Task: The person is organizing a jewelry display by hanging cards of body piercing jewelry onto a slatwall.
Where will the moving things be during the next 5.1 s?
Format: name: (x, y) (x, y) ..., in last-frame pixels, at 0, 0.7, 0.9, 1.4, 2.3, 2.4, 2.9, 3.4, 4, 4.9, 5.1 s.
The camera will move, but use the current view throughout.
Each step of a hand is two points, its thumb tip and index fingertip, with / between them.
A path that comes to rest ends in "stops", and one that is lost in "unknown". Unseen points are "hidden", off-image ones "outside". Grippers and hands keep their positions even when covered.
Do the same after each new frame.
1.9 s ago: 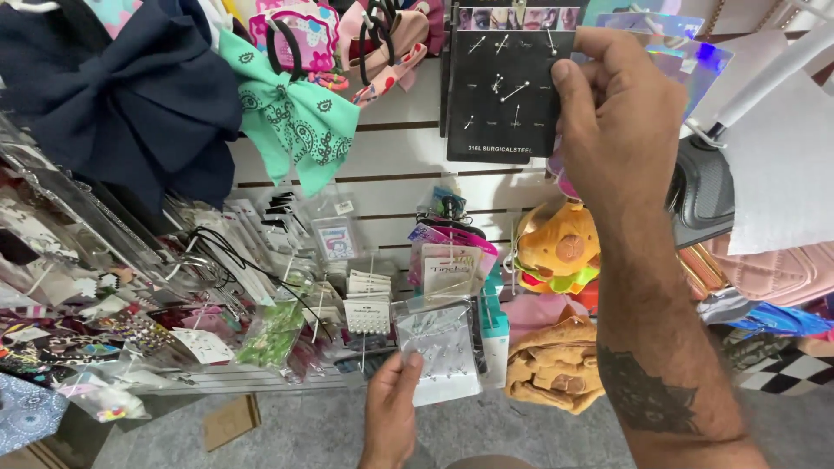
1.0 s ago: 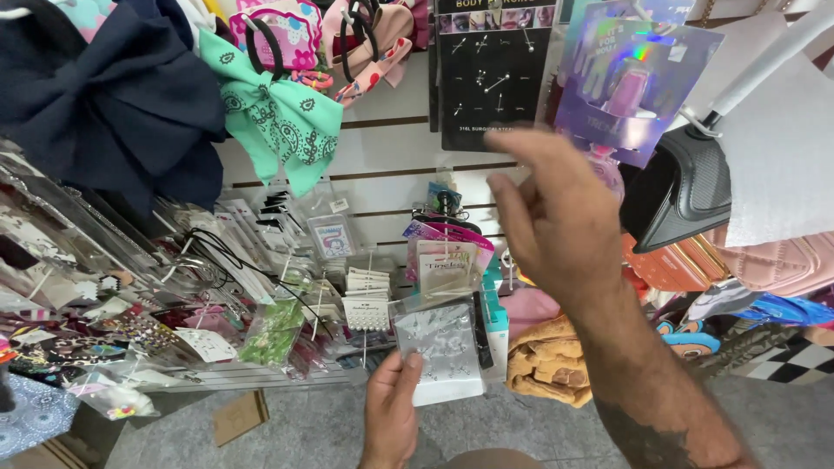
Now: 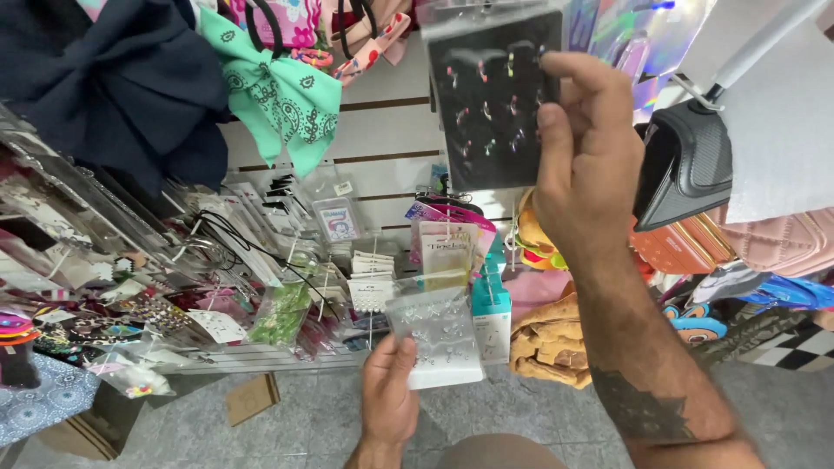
black card of colorful ring piercings: (495, 102) (490, 73) (486, 67) hidden hidden hidden hidden hidden hidden hidden hidden
white piercing card in clear sleeve: (437, 336) (437, 339) (429, 321) (484, 80) (485, 84) (485, 84) (485, 84) (485, 84) hidden hidden hidden
left hand: (409, 343)/(421, 323) (409, 346)/(421, 330) (402, 330)/(415, 316) (443, 92)/(450, 72) (456, 230)/(424, 191) (460, 316)/(454, 290) (408, 409)/(415, 409) (384, 413)/(391, 410) outside (325, 456)/(331, 452) (292, 436)/(300, 433)
right hand: (554, 109)/(552, 71) (508, 114)/(524, 61) (489, 198)/(490, 163) (515, 166)/(530, 101) (510, 254)/(516, 216) (503, 325)/(494, 299) (513, 406)/(510, 408) (412, 415)/(419, 420) (391, 466)/(408, 444) (361, 428)/(357, 426) (334, 405)/(333, 404)

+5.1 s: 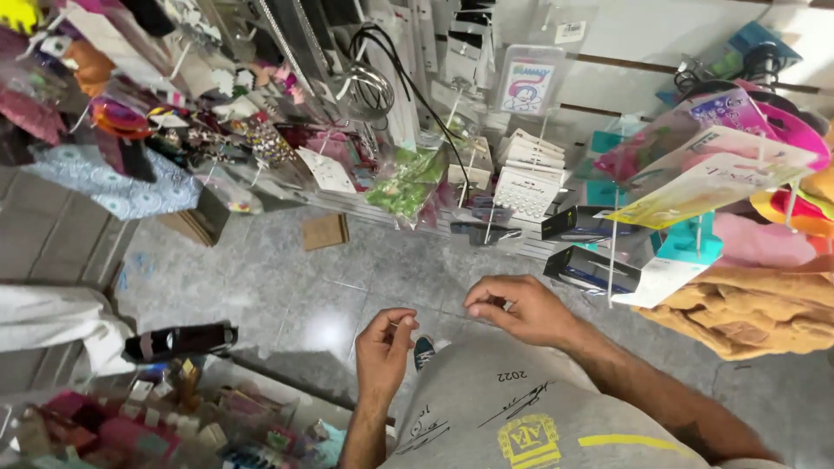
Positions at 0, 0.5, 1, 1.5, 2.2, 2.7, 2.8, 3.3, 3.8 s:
bagged plastic case with cartoon label: (526, 86) (526, 86) (521, 85) (514, 95) (529, 156) (324, 314) (301, 325) (233, 402) outside
white slatwall peg hook: hidden hidden (531, 92) (535, 32) (532, 125) (304, 304) (276, 324) (214, 449) outside
left hand: (410, 319)/(416, 316) (385, 299)/(393, 298) (364, 302)/(372, 299) (361, 308)/(370, 305) (354, 302)/(363, 300) (305, 322)/(296, 279) (285, 329)/(275, 294) (237, 446)/(197, 439) outside
right hand: (470, 312)/(467, 309) (497, 209)/(502, 189) (548, 32)/(533, 27) (522, 42)/(518, 51) (572, 165)/(545, 164) (346, 308)/(343, 319) (315, 326)/(318, 335) (253, 408)/(253, 410) outside

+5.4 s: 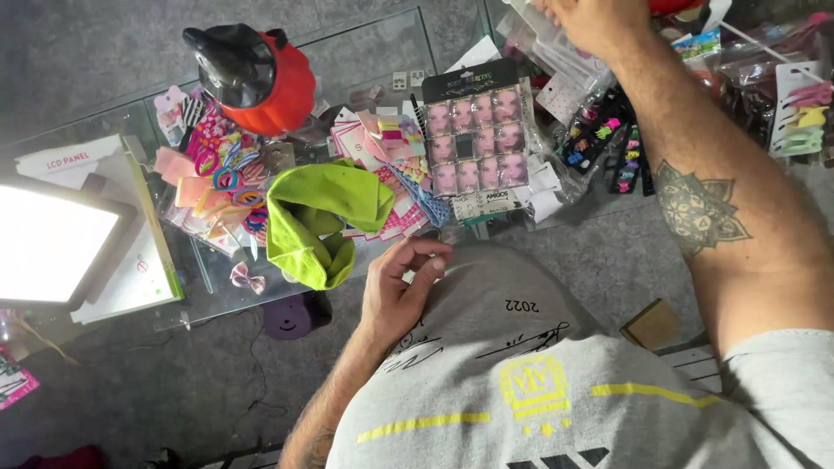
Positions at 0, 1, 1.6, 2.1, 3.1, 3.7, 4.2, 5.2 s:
bagged plastic case with cartoon label: (547, 46) (545, 40) (573, 39) (573, 41) (617, 108) (560, 236) (532, 241) (555, 55)
white slatwall peg hook: (532, 16) (511, 21) (539, 38) (506, 23) (620, 92) (564, 210) (514, 207) (431, 212)
left hand: (442, 259)/(448, 251) (431, 261)/(436, 253) (462, 251)/(472, 245) (453, 260)/(461, 253) (507, 184)/(498, 135) (589, 239)/(587, 167) (501, 203)/(515, 167) (427, 201)/(446, 179)
right hand: outside (514, 32)/(522, 1) (596, 200)/(592, 192) (502, 17)/outside (656, 91)/(642, 97) (576, 207)/(554, 194) (528, 250)/(551, 175) (552, 27)/(563, 25)

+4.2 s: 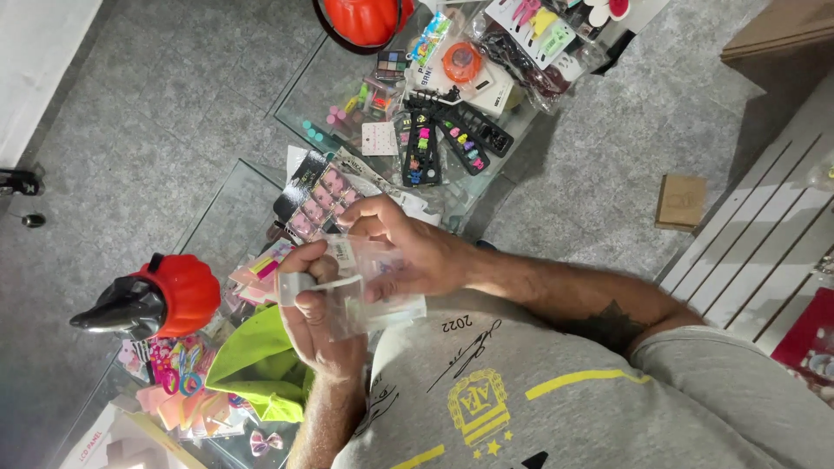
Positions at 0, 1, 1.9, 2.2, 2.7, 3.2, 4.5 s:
bagged plastic case with cartoon label: (375, 287) (345, 113) stops
white slatwall peg hook: (322, 284) (301, 316) (372, 279) (376, 266) (334, 262) (338, 246) (334, 250)
pack of white and red flower hair clips: (605, 8) hidden hidden hidden hidden hidden outside
left hand: (296, 296)/(317, 246) (278, 318)/(293, 284) (355, 281)/(355, 261) (383, 303)/(367, 281) (357, 341)/(356, 324) (369, 333)/(375, 316) (401, 304)/(408, 290)
right hand: (366, 301)/(346, 232) (324, 101)/(331, 92) (379, 287)/(368, 272) (369, 263)/(370, 257) (314, 270)/(318, 264) (360, 240)/(349, 222) (570, 21)/outside

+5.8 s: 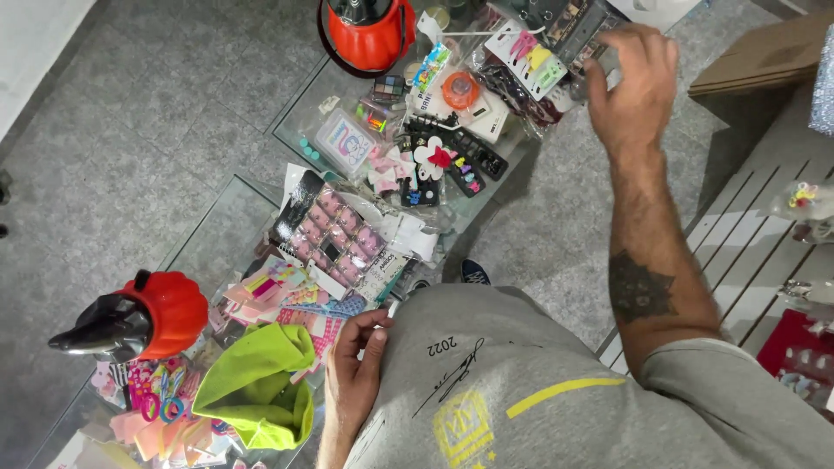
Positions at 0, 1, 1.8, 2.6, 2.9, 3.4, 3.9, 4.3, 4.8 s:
black card of horseshoe piercings: (589, 39) (587, 15) (429, 287) (598, 349) (706, 368) outside outside (658, 445) (570, 370)
black card of silver barbell piercings: hidden hidden hidden (642, 290) (746, 317) (776, 408) (737, 467) (640, 393) (575, 352)
left hand: (379, 330)/(384, 313) (383, 328)/(388, 313) (378, 326)/(370, 266) (580, 350)/(587, 328) (693, 371)/(697, 346) (747, 396)/(754, 396) (711, 451)/(714, 457) (623, 392)/(628, 394) (534, 342)/(537, 348)
right hand: (582, 63)/(593, 40) (602, 23)/(596, 4) (495, 262)/(489, 267) (724, 344)/(748, 304) (723, 370)/(758, 361) outside outside (680, 446)/(685, 443) (584, 370)/(583, 367)

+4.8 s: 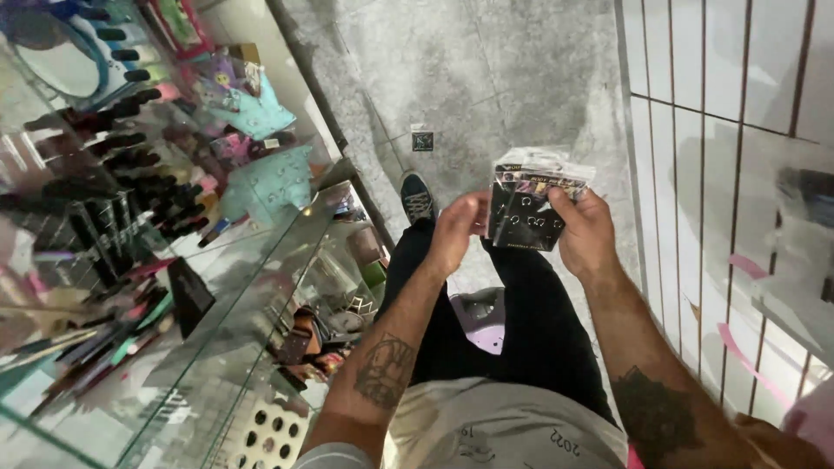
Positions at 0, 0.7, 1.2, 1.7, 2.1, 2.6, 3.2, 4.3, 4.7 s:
black card of horseshoe piercings: (530, 211) (492, 84) (495, 66) (516, 66) (523, 60) (502, 71) (554, 32) (582, 188) outside
black card of silver barbell piercings: (519, 176) (470, 72) (475, 50) (504, 51) (511, 42) (486, 63) (548, 9) (576, 97) outside
small black piercing packet: (421, 139) (421, 139) (434, 84) (470, 28) (471, 30) (483, 52) (493, 45) (530, 140) outside
left hand: (476, 197)/(491, 193) (429, 134)/(399, 139) (440, 80)/(428, 82) (479, 31)/outside (465, 30)/(472, 12) (498, 55)/(505, 50) (482, 41)/(493, 24) (521, 151)/(538, 123) (734, 444)/(779, 411)
right hand: (549, 188)/(546, 182) (499, 70)/(500, 68) (504, 46)/(505, 43) (532, 44)/(532, 38) (539, 40)/(542, 23) (517, 44)/(514, 45) (570, 22)/(563, 8) (645, 141)/(655, 125) outside

